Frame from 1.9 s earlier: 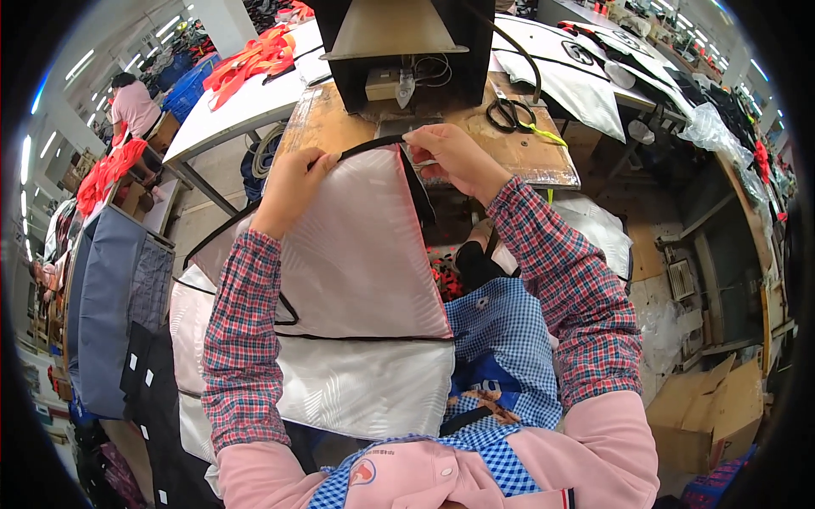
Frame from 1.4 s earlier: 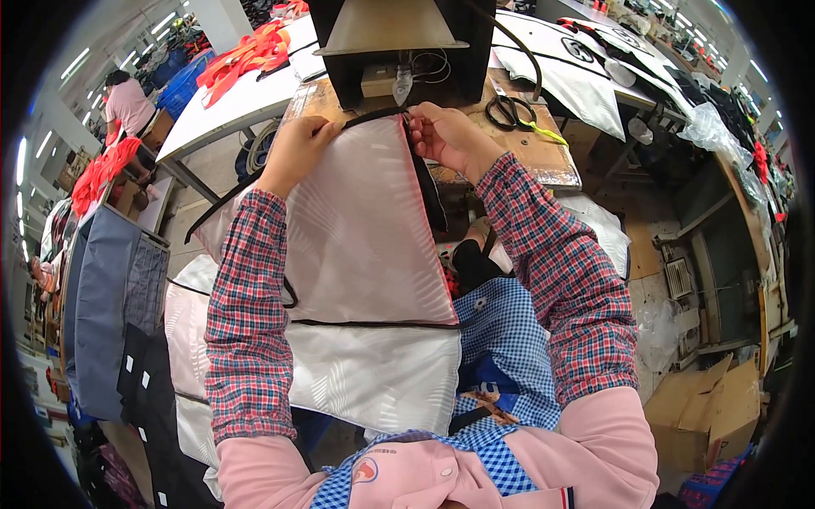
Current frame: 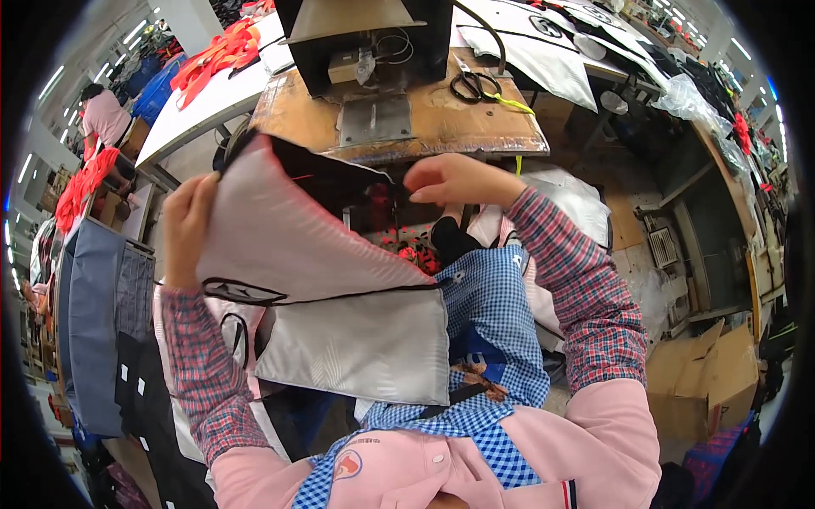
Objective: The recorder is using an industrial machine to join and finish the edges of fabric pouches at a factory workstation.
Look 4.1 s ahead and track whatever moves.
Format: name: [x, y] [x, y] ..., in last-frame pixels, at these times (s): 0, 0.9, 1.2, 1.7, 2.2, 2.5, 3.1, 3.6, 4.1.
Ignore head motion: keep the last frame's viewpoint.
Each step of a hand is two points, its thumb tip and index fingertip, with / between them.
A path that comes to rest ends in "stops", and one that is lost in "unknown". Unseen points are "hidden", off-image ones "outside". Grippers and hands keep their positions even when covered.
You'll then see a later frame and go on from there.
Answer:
pink-white fabric pouch with black trim: [318, 274] [312, 387] [330, 319] [355, 312] [351, 240] [350, 216] [348, 203] stops
left hand: [209, 180]/[216, 185] [254, 369]/[260, 342] [297, 361]/[272, 333] [273, 240]/[276, 244] [325, 139]/[316, 150] [325, 119]/[315, 131] [321, 106]/[320, 107] stops
right hand: [416, 199]/[410, 187] [302, 342]/[291, 349] [309, 281]/[295, 285] [478, 134]/[462, 141] [378, 112]/[377, 122] [378, 93]/[376, 105] [376, 81]/[370, 89] stops

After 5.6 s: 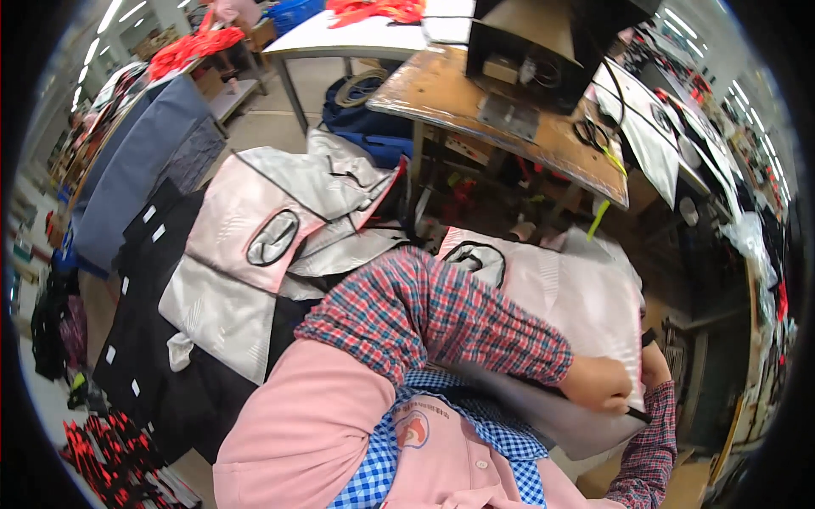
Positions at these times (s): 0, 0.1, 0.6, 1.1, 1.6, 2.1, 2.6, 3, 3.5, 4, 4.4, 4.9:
pink-white fabric pouch with black trim: [554, 312] [550, 320] [511, 312] [531, 270] [539, 234] [534, 230] [532, 229] [529, 289] [535, 282] [544, 258] [539, 221] [537, 193]
left hand: [621, 411]/[607, 403] [609, 432]/[596, 425] [547, 435]/[555, 433] [502, 131]/[506, 135] [514, 88]/[515, 102] [515, 77]/[518, 85] [500, 61]/[500, 69] [475, 264]/[511, 261] [516, 236]/[532, 230] [518, 215]/[534, 201] [520, 109]/[522, 122] [514, 94]/[513, 100]
right hand: [630, 335]/[619, 327] [646, 357]/[643, 360] [504, 235]/[513, 243] [552, 163]/[565, 182] [559, 119]/[572, 132] [561, 111]/[565, 117] [566, 112]/[569, 119] [522, 184]/[538, 195] [585, 245]/[577, 235] [584, 198]/[592, 214] [564, 154]/[566, 160] [557, 123]/[559, 127]

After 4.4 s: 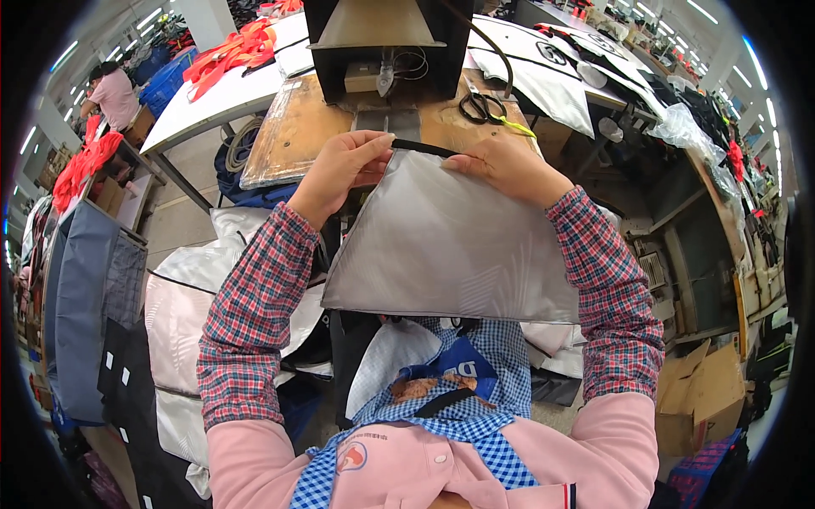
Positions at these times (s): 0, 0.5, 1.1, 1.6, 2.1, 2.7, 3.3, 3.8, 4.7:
pink-white fabric pouch with black trim: [452, 242] [443, 211] [437, 197] [434, 195] [495, 227] [681, 247] [538, 231] stops
pink-white fabric pouch with black trim: [176, 333] [176, 333] [176, 333] [176, 333] [176, 333] [176, 333] [176, 333] [176, 333] [197, 373]
left hand: [384, 133]/[392, 145] [376, 111]/[378, 118] [372, 98]/[376, 99] [373, 93]/[377, 95] [300, 135]/[302, 150] [376, 323]/[373, 324] [361, 341]/[343, 335] [283, 371]/[277, 361] [123, 372]/[123, 374]
right hand: [452, 165]/[457, 164] [432, 127]/[439, 125] [430, 112]/[430, 112] [432, 104]/[430, 110] [537, 147]/[533, 153] [768, 214]/[769, 216] [511, 265]/[513, 256] [520, 271]/[525, 266] [389, 274]/[383, 240]

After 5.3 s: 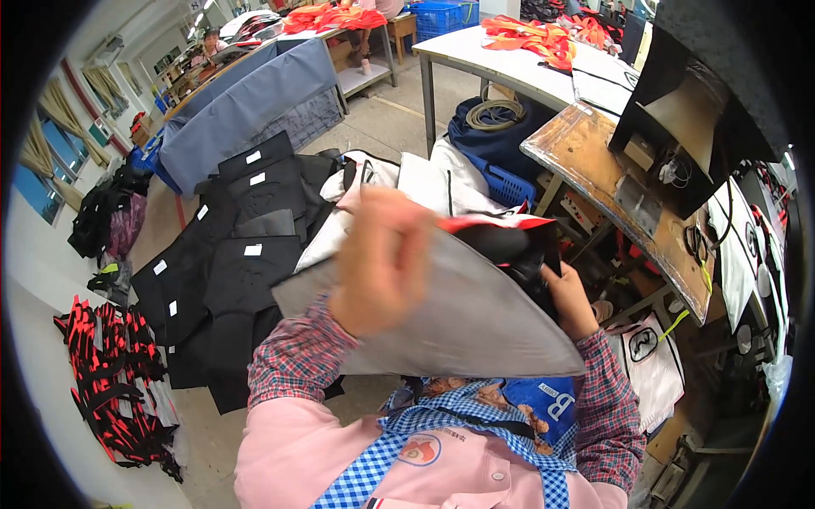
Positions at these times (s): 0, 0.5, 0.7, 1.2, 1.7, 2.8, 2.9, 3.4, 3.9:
pink-white fabric pouch with black trim: [465, 286] [479, 326] [482, 317] [513, 277] [537, 259] [540, 259] [538, 258] [496, 279] [458, 242]
left hand: [422, 220]/[423, 217] [600, 325]/[612, 317] [592, 245]/[579, 241] [613, 197]/[592, 189] [626, 178]/[601, 170] [632, 165]/[609, 159] [628, 161]/[605, 156] [580, 200]/[563, 193] [474, 147]/[467, 120]
right hand: [539, 267]/[531, 263] [584, 320]/[582, 311] [577, 308]/[574, 298] [649, 232]/[641, 223] [654, 196]/[652, 204] [677, 190]/[675, 192] [682, 189]/[679, 193] [535, 298]/[529, 287] [562, 201]/[571, 179]

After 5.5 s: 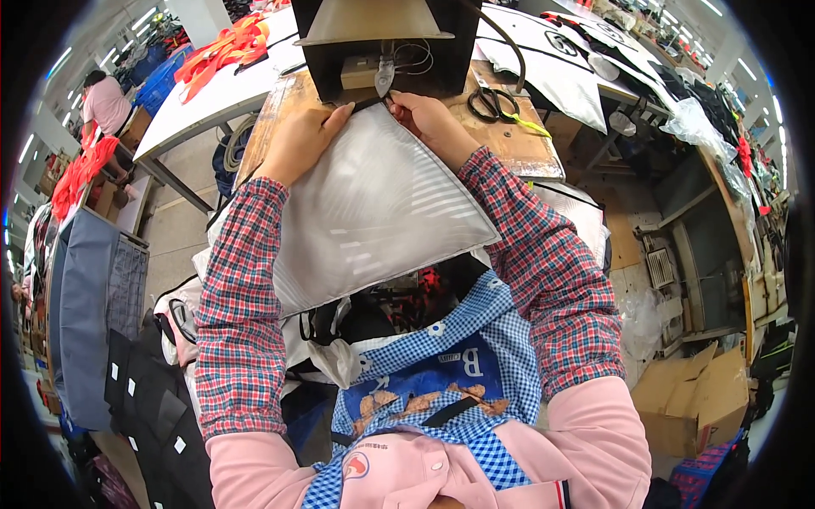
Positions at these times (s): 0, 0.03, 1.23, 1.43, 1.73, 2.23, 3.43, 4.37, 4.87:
pink-white fabric pouch with black trim: [369, 216] [369, 217] [440, 358] [569, 360] [580, 390] [534, 379] [488, 299] [471, 257] [488, 328]
left hand: [348, 111]/[334, 124] [348, 110]/[334, 123] [290, 353]/[220, 300] [408, 483]/[412, 415] [550, 437]/[519, 427] [589, 449]/[563, 446] [372, 137]/[380, 149] [362, 86]/[370, 91] [382, 241]/[410, 186]
right hand: [393, 91]/[389, 102] [392, 90]/[388, 102] [489, 252]/[490, 213] [551, 244]/[551, 213] [664, 321]/[661, 305] [535, 303]/[534, 284] [441, 144]/[454, 151] [428, 98]/[453, 115] [438, 175]/[462, 184]

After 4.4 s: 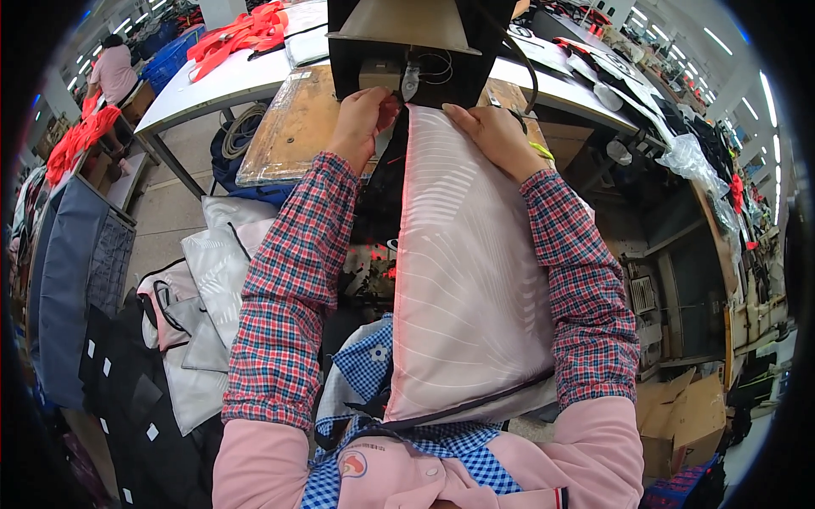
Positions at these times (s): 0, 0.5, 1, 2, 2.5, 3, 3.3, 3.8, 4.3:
pink-white fabric pouch with black trim: [471, 267] [505, 341] [572, 417] [493, 262] [474, 222] [467, 214] [476, 214] [644, 277] [547, 279]
pink-white fabric pouch with black trim: [223, 261] [223, 261] [223, 261] [223, 261] [223, 261] [223, 261] [223, 261] [223, 261] [247, 282]
left hand: [384, 88]/[391, 94] [392, 243]/[427, 192] [422, 268]/[449, 280] [393, 132]/[398, 143] [392, 110]/[398, 115] [395, 97]/[400, 101] [383, 87]/[387, 92] [236, 278]/[236, 280] [247, 335]/[234, 337]
right hand: [449, 109]/[468, 129] [449, 185]/[467, 196] [483, 283]/[473, 281] [486, 165]/[482, 165] [479, 134]/[493, 140] [484, 126]/[492, 130] [497, 126]/[499, 130] [718, 195]/[711, 178] [602, 239]/[602, 237]

